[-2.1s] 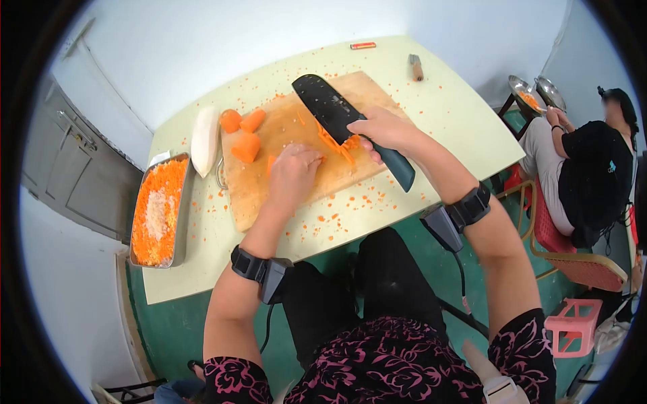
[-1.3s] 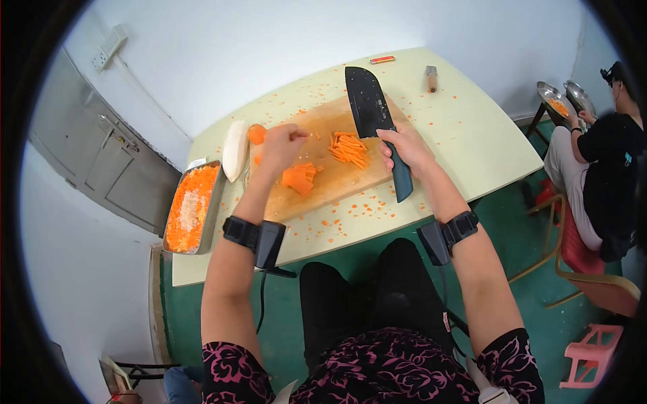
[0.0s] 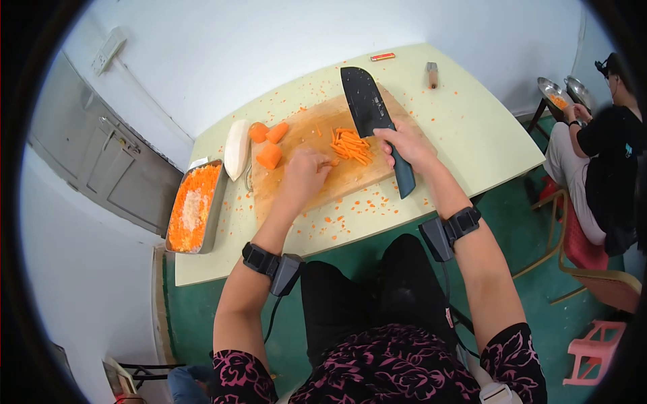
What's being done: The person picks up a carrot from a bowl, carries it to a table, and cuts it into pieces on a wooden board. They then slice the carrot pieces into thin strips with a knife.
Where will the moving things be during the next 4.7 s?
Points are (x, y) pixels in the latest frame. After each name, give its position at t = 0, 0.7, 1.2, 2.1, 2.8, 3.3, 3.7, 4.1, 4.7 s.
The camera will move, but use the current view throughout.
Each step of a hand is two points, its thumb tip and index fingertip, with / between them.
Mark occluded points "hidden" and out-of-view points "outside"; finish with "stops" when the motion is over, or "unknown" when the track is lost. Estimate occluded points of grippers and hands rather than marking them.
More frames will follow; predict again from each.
black kitchen knife: (375, 122) (343, 158) (343, 161) (337, 156) (333, 151) (334, 156) (330, 156) (338, 144) (339, 141)
left hand: (328, 167)/(329, 162) (323, 172)/(324, 168) (330, 168)/(331, 164) (331, 167)/(331, 163) (332, 168)/(331, 166) (329, 168)/(329, 165) (329, 167)/(328, 165) (328, 167)/(328, 166) (299, 163)/(289, 156)
right hand: (377, 132)/(378, 132) (358, 170)/(359, 163) (356, 171)/(359, 166) (351, 164)/(353, 161) (349, 158)/(352, 166) (349, 161)/(355, 170) (346, 163)/(354, 168) (353, 149)/(357, 156) (348, 145)/(358, 149)

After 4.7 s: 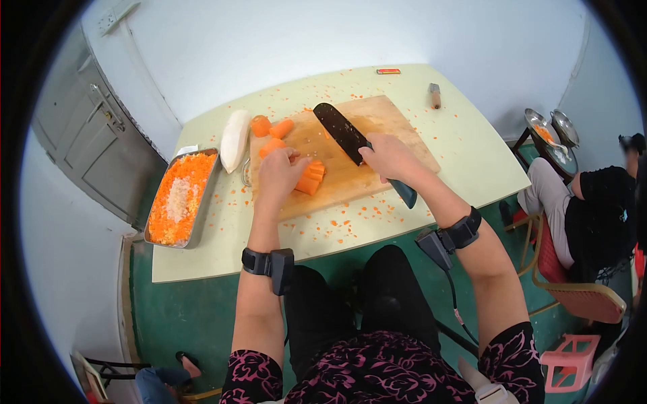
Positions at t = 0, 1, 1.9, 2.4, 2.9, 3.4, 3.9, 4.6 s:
black kitchen knife: (356, 145) (381, 137) (384, 136) (383, 136) (384, 135) (383, 135) (383, 135) (354, 161)
stack of carrot slices: (308, 177) (296, 170) (306, 168) (338, 172) (336, 173) (339, 165) (337, 166) (304, 166)
left hand: (307, 162)/(296, 154) (295, 178)/(289, 164) (347, 159)/(342, 149) (339, 170)/(329, 162) (334, 188)/(339, 165) (348, 176)/(329, 168) (347, 179)/(327, 168) (341, 177)/(340, 168)
right hand: (365, 150)/(372, 156) (389, 142)/(393, 148) (390, 141)/(392, 146) (388, 141)/(388, 146) (389, 143)/(391, 148) (389, 142)/(390, 147) (389, 143)/(390, 148) (370, 174)/(367, 164)

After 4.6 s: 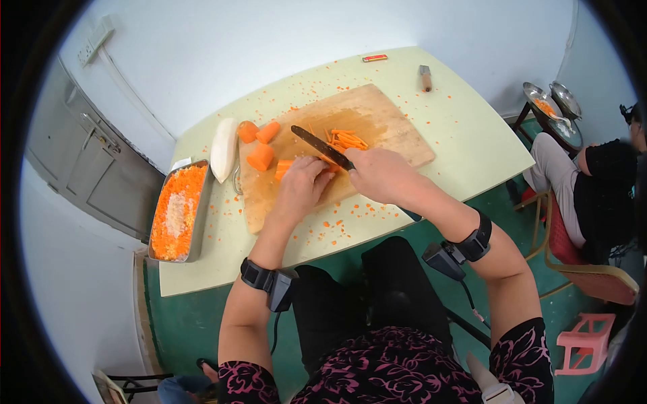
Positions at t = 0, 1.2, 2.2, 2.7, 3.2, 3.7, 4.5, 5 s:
black kitchen knife: (339, 159) (333, 160) (328, 160) (319, 153) (326, 157) (323, 160) (339, 153) (329, 159)
right hand: (356, 171)/(353, 160) (352, 172)/(335, 139) (350, 171)/(329, 143) (332, 161)/(315, 132) (344, 163)/(323, 134) (338, 168)/(319, 134) (353, 155)/(335, 126) (344, 165)/(326, 134)

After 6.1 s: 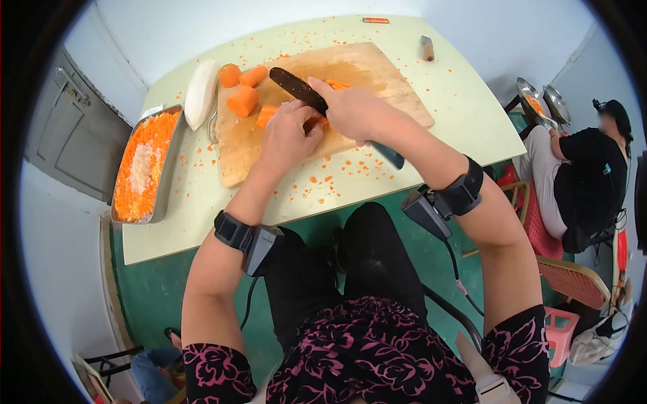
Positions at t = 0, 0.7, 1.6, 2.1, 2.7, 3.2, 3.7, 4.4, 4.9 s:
black kitchen knife: (317, 103) (321, 103) (308, 100) (316, 103) (320, 107) (308, 99) (326, 92) (328, 102) (327, 105)
right hand: (337, 112)/(316, 81) (341, 109)/(323, 77) (326, 104)/(305, 80) (335, 110)/(318, 79) (336, 113)/(318, 87) (324, 105)/(306, 81) (344, 102)/(330, 73) (350, 110)/(341, 102) (350, 112)/(345, 110)

